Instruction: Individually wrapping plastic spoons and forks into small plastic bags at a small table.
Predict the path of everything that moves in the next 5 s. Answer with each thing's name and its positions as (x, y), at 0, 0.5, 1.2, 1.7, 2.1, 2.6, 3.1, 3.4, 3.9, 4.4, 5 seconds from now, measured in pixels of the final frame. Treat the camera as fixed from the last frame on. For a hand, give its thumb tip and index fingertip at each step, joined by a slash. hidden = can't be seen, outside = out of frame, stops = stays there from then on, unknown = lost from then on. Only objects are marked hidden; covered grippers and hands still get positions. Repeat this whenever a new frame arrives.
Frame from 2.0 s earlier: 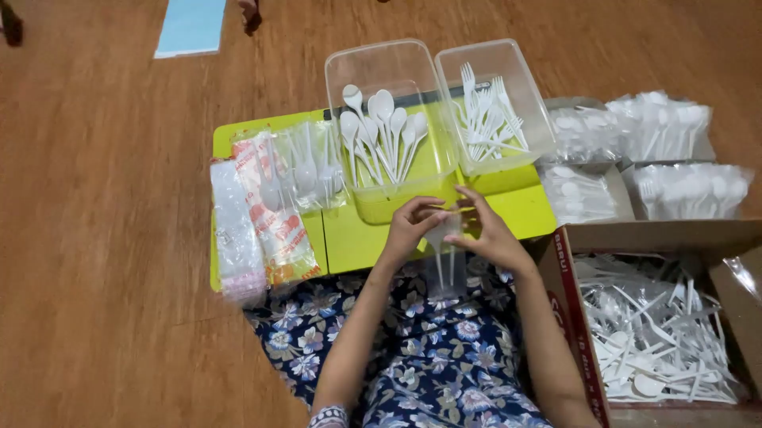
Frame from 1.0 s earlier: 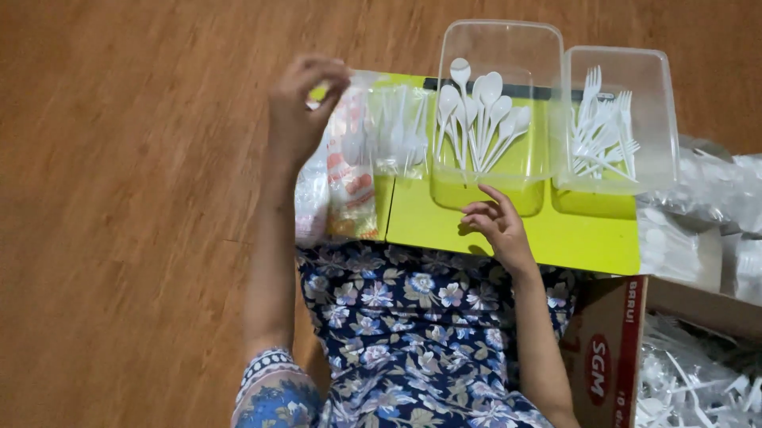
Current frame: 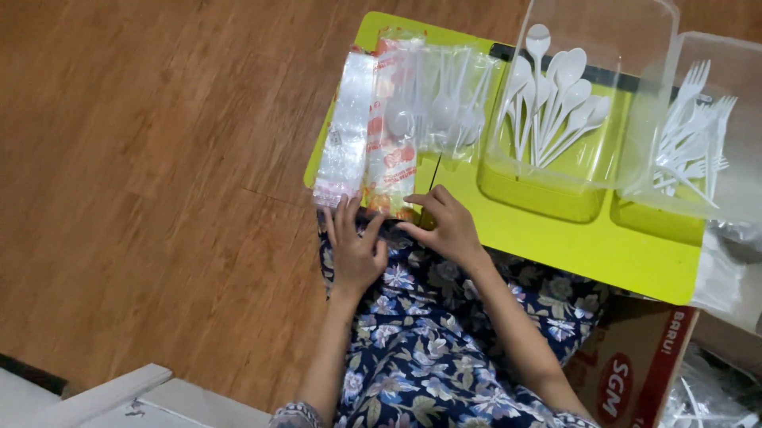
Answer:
small clear plastic bag: hidden (390, 153) (420, 241) (497, 245) (517, 249) (513, 250) (509, 252) (514, 253) (519, 254) (520, 251) (519, 263)
white plastic fork: hidden hidden hidden hidden (670, 172) (682, 147) (617, 211) (586, 207) (533, 248) (532, 250) (522, 266)
white plastic spoon: hidden hidden hidden (585, 134) (585, 134) (585, 134) (585, 134) (585, 134) (585, 134) (588, 114) (632, 173)
left hand: (375, 237)/(388, 212) (382, 212)/(387, 198) (417, 245)/(415, 238) (502, 180)/(497, 154) (542, 230)/(537, 209) (539, 228)/(542, 198) (538, 230)/(536, 197) (537, 226)/(537, 199) (535, 217)/(540, 207) (532, 220)/(537, 209) (541, 233)/(540, 217)
right hand: (402, 223)/(408, 201) (396, 213)/(398, 203) (436, 285)/(412, 228) (501, 290)/(504, 281) (677, 180)/(697, 172) (693, 140)/(698, 132) (654, 198)/(663, 198) (602, 189)/(619, 182) (591, 149)/(601, 136) (599, 105)/(590, 72) (653, 153)/(681, 131)

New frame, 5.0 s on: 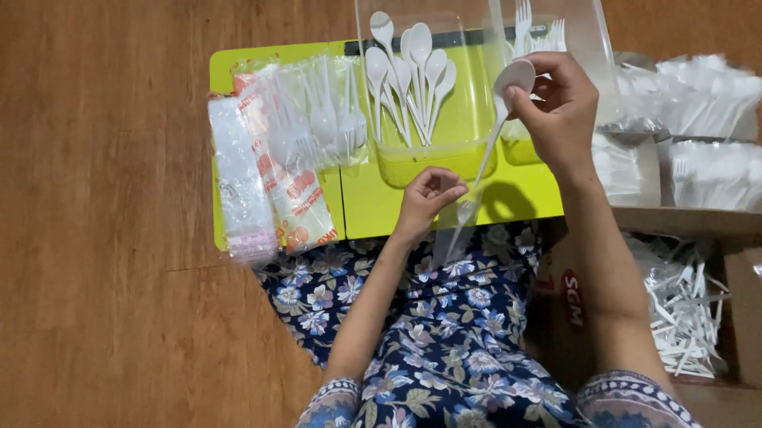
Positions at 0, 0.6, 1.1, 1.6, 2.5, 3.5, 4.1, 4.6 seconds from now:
small clear plastic bag: (456, 227) (451, 227) (461, 238) (449, 231) (331, 114) (342, 112) stops
white plastic spoon: (500, 115) (464, 156) (459, 230) (443, 228) (331, 119) (335, 113) (335, 113) hidden
small clear plastic bag: hidden hidden hidden hidden hidden (299, 195) (319, 234) (449, 244)
left hand: (462, 194)/(455, 180) (463, 193)/(453, 177) (464, 200)/(457, 180) (459, 218)/(453, 173) (325, 149)/(334, 146) (296, 268)/(308, 249) (353, 274)/(353, 273) (473, 177)/(475, 168)
right hand: (510, 93)/(521, 67) (474, 134)/(484, 116) (450, 199)/(453, 193) (445, 228)/(455, 172) (404, 233)/(400, 186) (337, 253)/(329, 222) (351, 218)/(342, 214) (528, 169)/(518, 169)

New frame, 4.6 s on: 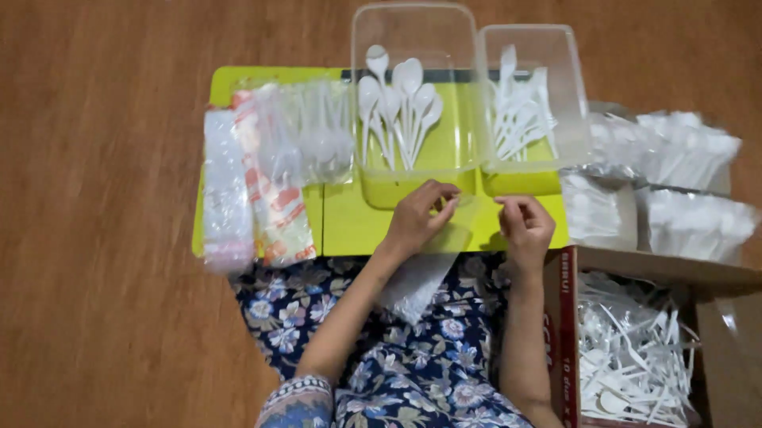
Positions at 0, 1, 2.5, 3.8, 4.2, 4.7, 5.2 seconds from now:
small clear plastic bag: (426, 264) (469, 243) (465, 242) (460, 240) (464, 237) (461, 241) (458, 246)
white plastic fork: hidden (580, 138) (473, 230) (475, 228) (479, 227) (474, 234) (469, 239)
white plastic spoon: hidden hidden hidden (454, 122) (455, 110) (446, 126) (522, 121)
left hand: (454, 202)/(456, 194) (479, 222)/(487, 219) (478, 201)/(472, 180) (472, 190)/(475, 178) (470, 186)/(471, 177) (465, 192)/(465, 182) (469, 195)/(471, 186)
right hand: (507, 201)/(499, 199) (582, 133)/(618, 133) (497, 191)/(493, 189) (444, 111)/(458, 91) (451, 120)/(457, 85) (448, 117)/(451, 110) (513, 125)/(550, 102)

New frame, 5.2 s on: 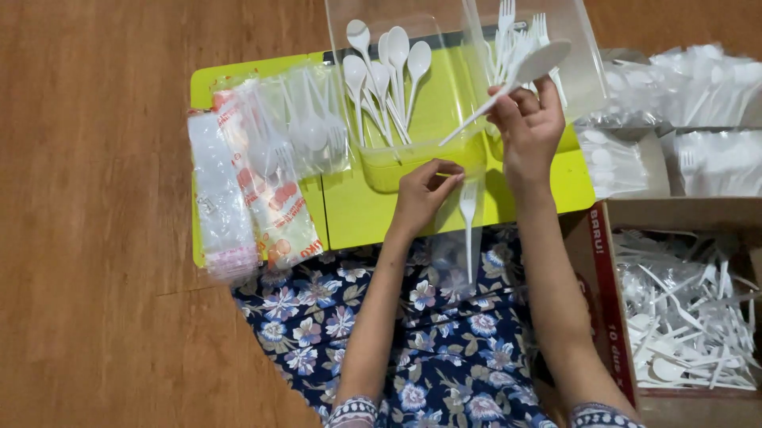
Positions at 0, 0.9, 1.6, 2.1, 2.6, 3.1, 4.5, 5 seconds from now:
small clear plastic bag: (457, 235) (455, 241) (456, 237) (436, 246) (357, 190) (282, 136) stops
white plastic fork: (468, 226) (470, 236) (468, 233) (443, 242) hidden hidden hidden hidden
white plastic spoon: (506, 90) (490, 154) (452, 232) (430, 247) hidden hidden hidden hidden
small clear plastic bag: hidden hidden hidden hidden hidden hidden (485, 329) (466, 214)
left hand: (461, 180)/(462, 170) (470, 195)/(463, 165) (459, 184)/(457, 158) (429, 214)/(432, 212) (261, 123)/(259, 123) (298, 187)/(298, 174) (455, 292)/(457, 287) (470, 172)/(467, 156)
right hand: (497, 96)/(534, 65) (479, 171)/(535, 119) (465, 196)/(471, 157) (467, 198)/(472, 153) (481, 201)/(481, 162) (473, 205)/(467, 178) (459, 210)/(455, 196) (532, 156)/(538, 166)

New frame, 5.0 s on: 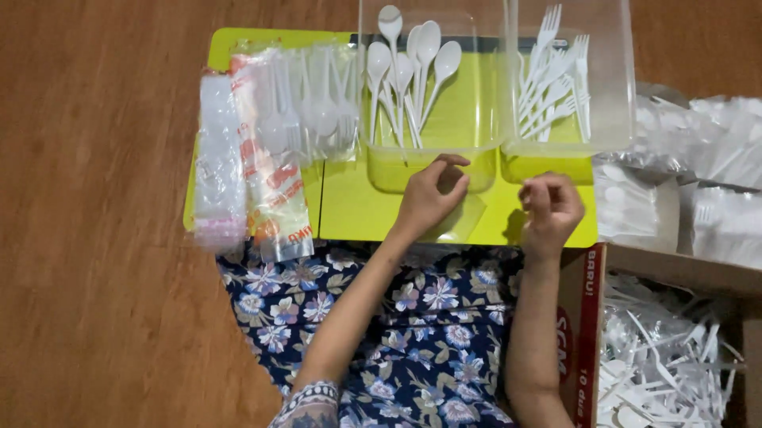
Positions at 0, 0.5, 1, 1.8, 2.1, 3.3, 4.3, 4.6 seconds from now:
small clear plastic bag: (452, 224) (452, 225) (444, 223) (455, 232) (451, 233) (438, 217) (440, 229) (440, 233)
white plastic fork: hidden (566, 75) (629, 108) (550, 154) (528, 156) (465, 201) (467, 216) (464, 227)
white plastic spoon: (439, 77) (439, 77) (439, 77) (439, 77) (439, 77) (447, 83) (534, 106) (539, 122)
left hand: (465, 182)/(466, 166) (469, 190)/(474, 179) (465, 188)/(466, 171) (471, 203)/(471, 197) (471, 201)/(468, 198) (455, 184)/(456, 168) (471, 202)/(461, 178) (476, 209)/(462, 179)
right hand: (531, 179)/(534, 190) (551, 75)/(568, 50) (674, 107)/(672, 92) (571, 141)/(557, 108) (546, 132)/(508, 126) (449, 110)/(443, 99) (499, 144)/(504, 120) (510, 158)/(510, 141)

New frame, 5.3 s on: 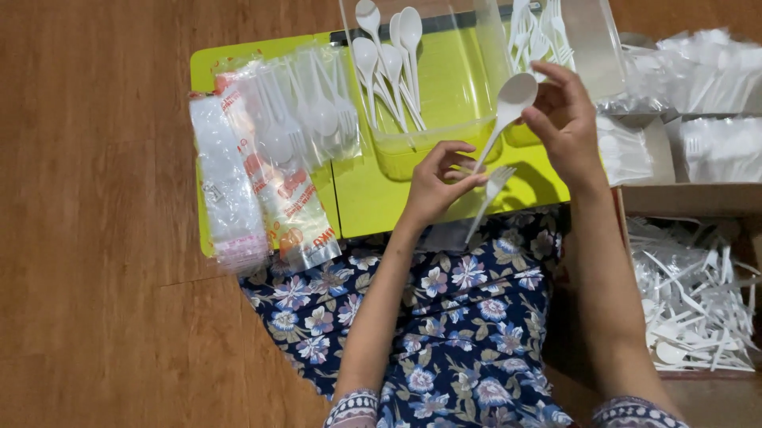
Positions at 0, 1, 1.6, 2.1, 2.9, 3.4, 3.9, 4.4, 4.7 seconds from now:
small clear plastic bag: (456, 215) (439, 224) (467, 214) (319, 138) (350, 105) stops
white plastic fork: (487, 200) (454, 217) (483, 209) (329, 113) hidden hidden hidden hidden hidden
white plastic spoon: (500, 121) (444, 204) (462, 216) (299, 116) hidden hidden hidden hidden hidden
small clear plastic bag: hidden hidden hidden hidden hidden (323, 209) (483, 342) (413, 200) (417, 200)
left hand: (484, 180)/(470, 149) (468, 165)/(457, 136) (473, 189)/(477, 164) (279, 50)/(280, 36) (375, 171)/(380, 147) (339, 272)/(338, 257) (524, 359)/(542, 351) (478, 158)/(476, 144) (478, 161)/(477, 139)
right hand: (520, 112)/(532, 66) (479, 187)/(482, 179) (484, 179)/(489, 173) (468, 173)/(463, 165) (465, 189)/(463, 185) (471, 192)/(472, 192) (476, 196)/(477, 193) (544, 142)/(547, 140) (554, 56)/(564, 24)

